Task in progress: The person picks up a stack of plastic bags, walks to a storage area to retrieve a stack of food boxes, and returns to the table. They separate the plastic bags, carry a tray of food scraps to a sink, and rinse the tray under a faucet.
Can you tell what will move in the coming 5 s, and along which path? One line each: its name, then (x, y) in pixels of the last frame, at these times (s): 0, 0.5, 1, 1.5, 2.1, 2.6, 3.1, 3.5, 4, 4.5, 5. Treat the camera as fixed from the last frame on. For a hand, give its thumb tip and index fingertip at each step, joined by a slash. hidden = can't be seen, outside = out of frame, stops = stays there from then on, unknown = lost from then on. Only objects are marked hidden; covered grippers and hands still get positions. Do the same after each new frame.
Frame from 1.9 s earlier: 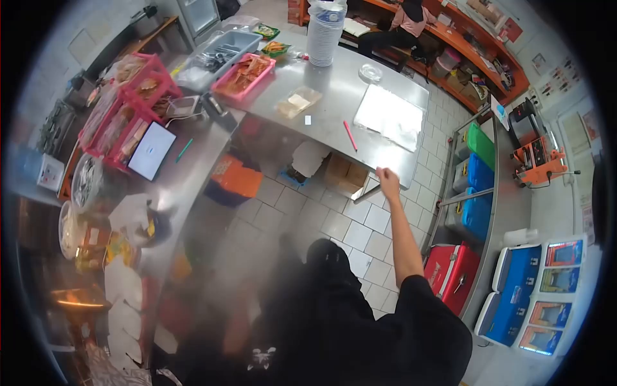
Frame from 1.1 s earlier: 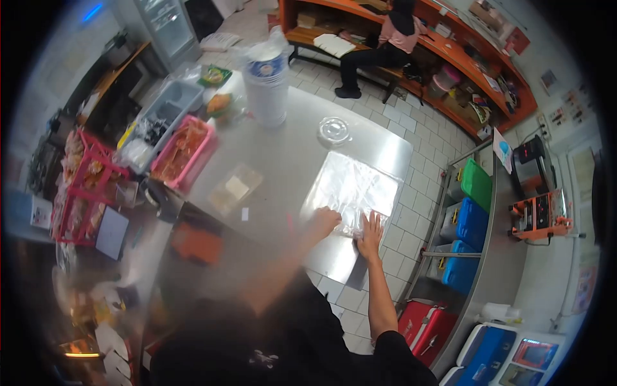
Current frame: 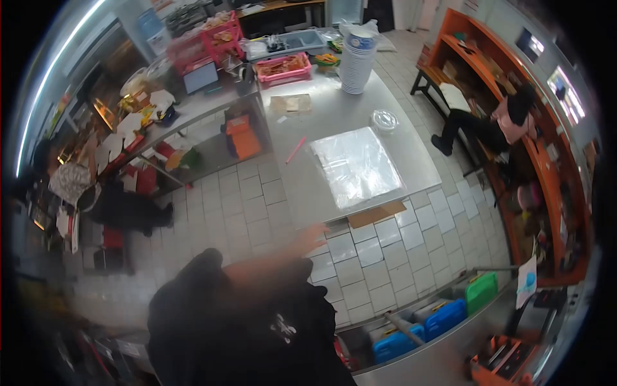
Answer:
left hand: (326, 239)/(329, 230) (395, 236)/(392, 232) (465, 185)/(461, 185) (436, 160)/(431, 163) (407, 154)/(407, 158) (405, 119)/(404, 122) (390, 91)/(387, 93) (403, 41)/(401, 43) (441, 37)/(442, 38) (455, 68)/(455, 70) (485, 99)/(486, 99)
right hand: (329, 341)/(326, 343) (406, 261)/(406, 261) (444, 272)/(441, 273) (469, 226)/(465, 229) (479, 190)/(478, 197) (463, 148)/(462, 153) (447, 107)/(447, 110) (437, 86)/(437, 88) (430, 65)/(429, 67) (440, 72)/(440, 75) (449, 79)/(451, 81)

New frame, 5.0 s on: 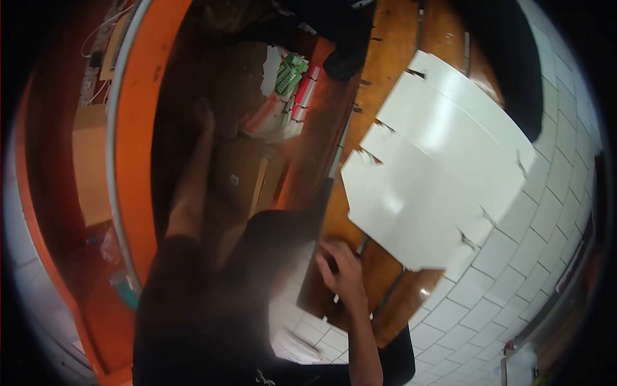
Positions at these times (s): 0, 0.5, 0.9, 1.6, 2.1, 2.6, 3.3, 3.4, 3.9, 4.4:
pack of clear plastic bags: hidden hidden hidden (182, 65) (236, 114) hidden hidden hidden hidden hidden
left hand: (205, 99)/(204, 100) (198, 73)/(197, 70) (209, 70)/(205, 69) (181, 82)/(174, 85) (218, 153)/(207, 151) unknown
right hand: (321, 257)/(325, 244) (324, 218)/(326, 206) (296, 205)/(300, 193) (319, 235)/(326, 223) outside/(332, 382) unknown

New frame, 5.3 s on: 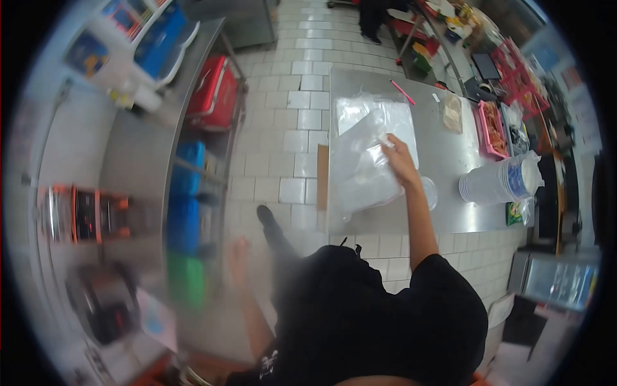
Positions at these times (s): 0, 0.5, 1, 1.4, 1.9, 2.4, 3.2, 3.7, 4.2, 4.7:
pack of clear plastic bags: (366, 164) (372, 117) (386, 103) (392, 93) (398, 110) (400, 117) (396, 118) (398, 117) (402, 114) (398, 119)
left hand: (243, 241)/(244, 238) (254, 103)/(257, 105) (346, 57)/(349, 63) (366, 77)/(368, 82) (377, 105)/(380, 109) (376, 108)/(380, 112) (374, 109)/(376, 111) (371, 99)/(379, 101) (376, 102)/(382, 99) (377, 103)/(382, 101)
right hand: (383, 147)/(380, 137) (396, 115)/(397, 111) (365, 113)/(365, 132) (368, 106)/(369, 110) (374, 114)/(375, 115) (373, 113)/(374, 114) (369, 112)/(368, 114) (363, 106)/(367, 113) (372, 103)/(373, 108) (367, 116)/(367, 123)

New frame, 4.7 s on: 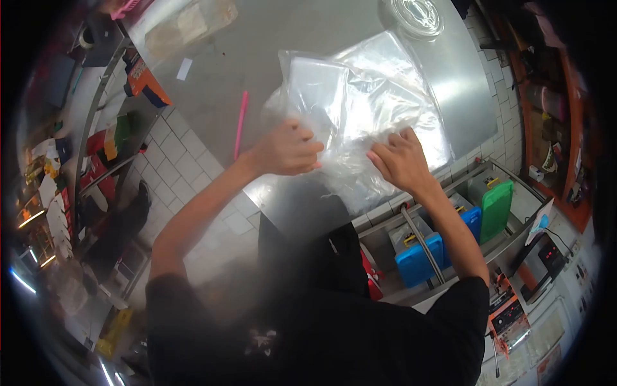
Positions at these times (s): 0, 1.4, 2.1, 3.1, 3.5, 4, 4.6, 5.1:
pack of clear plastic bags: (345, 116) outside hidden hidden hidden hidden hidden hidden
single clear plastic bag: hidden (175, 358) (157, 334) (131, 327) (121, 321) (116, 319) (112, 320) (104, 315)
left hand: (315, 162)/(307, 157) (205, 295)/(196, 270) (170, 349)/(167, 332) (146, 333)/(145, 330) (132, 327)/(131, 326) (127, 322)/(126, 320) (109, 319)/(109, 318) (103, 315)/(102, 314)
right hand: (366, 167)/(378, 160) (131, 342)/(148, 345) (130, 326)/(134, 320) (115, 323)/(117, 319) (109, 316)/(111, 314) (108, 319)/(109, 319) (107, 318)/(107, 316) (102, 313)/(102, 312)

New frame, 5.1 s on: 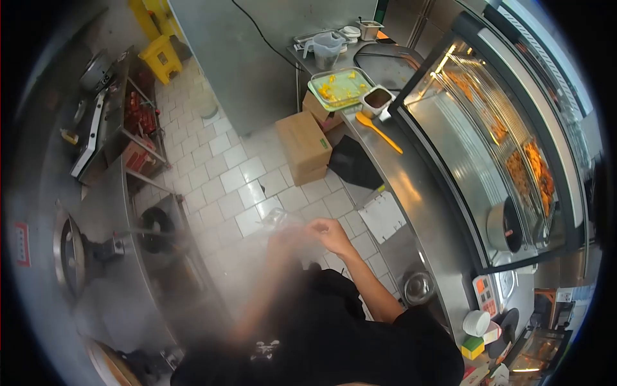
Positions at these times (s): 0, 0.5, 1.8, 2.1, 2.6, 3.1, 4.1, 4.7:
single clear plastic bag: (289, 232) (276, 143) (293, 102) (293, 97) (296, 85) (275, 121) (243, 127) (265, 128)
left hand: (300, 239)/(301, 232) (284, 144)/(285, 145) (266, 91)/(267, 95) (251, 101)/(246, 105) (279, 86)/(277, 77) (264, 148)/(267, 145) (226, 122)/(231, 134) (282, 114)/(281, 105)
right hand: (308, 232)/(308, 231) (289, 137)/(289, 138) (318, 98)/(316, 99) (336, 81)/(338, 81) (311, 74)/(318, 68) (307, 116)/(306, 114) (257, 44)/(258, 47) (289, 46)/(290, 53)

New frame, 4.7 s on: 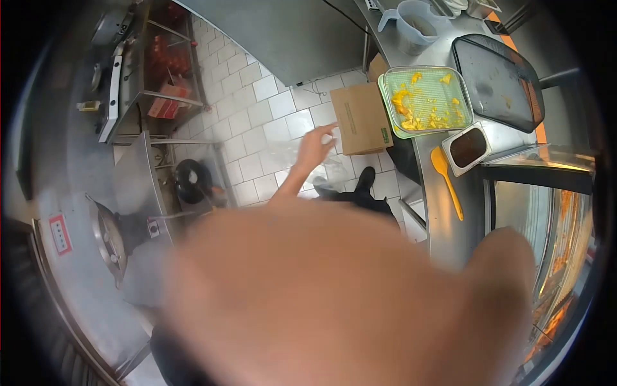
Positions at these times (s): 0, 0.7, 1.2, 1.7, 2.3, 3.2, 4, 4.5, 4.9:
single clear plastic bag: (304, 162) (368, 151) (403, 146) hidden hidden hidden hidden hidden hidden
green tray with food scraps: (425, 100) (428, 100) (429, 97) (378, 97) (219, 61) outside outside outside hidden
small steel pan of dark sauce: (468, 148) (468, 148) (482, 148) (466, 113) (301, 42) outside outside hidden hidden
left hand: (330, 142)/(332, 124) (375, 97)/(379, 100) (374, 104)/(376, 101) (335, 131)/(335, 127) (216, 110)/(218, 106) outside outside outside outside
right hand: (316, 262)/(325, 241) (462, 187)/(457, 186) (474, 168)/(471, 169) (469, 136)/(467, 136) (321, 55)/(322, 58) outside outside outside outside

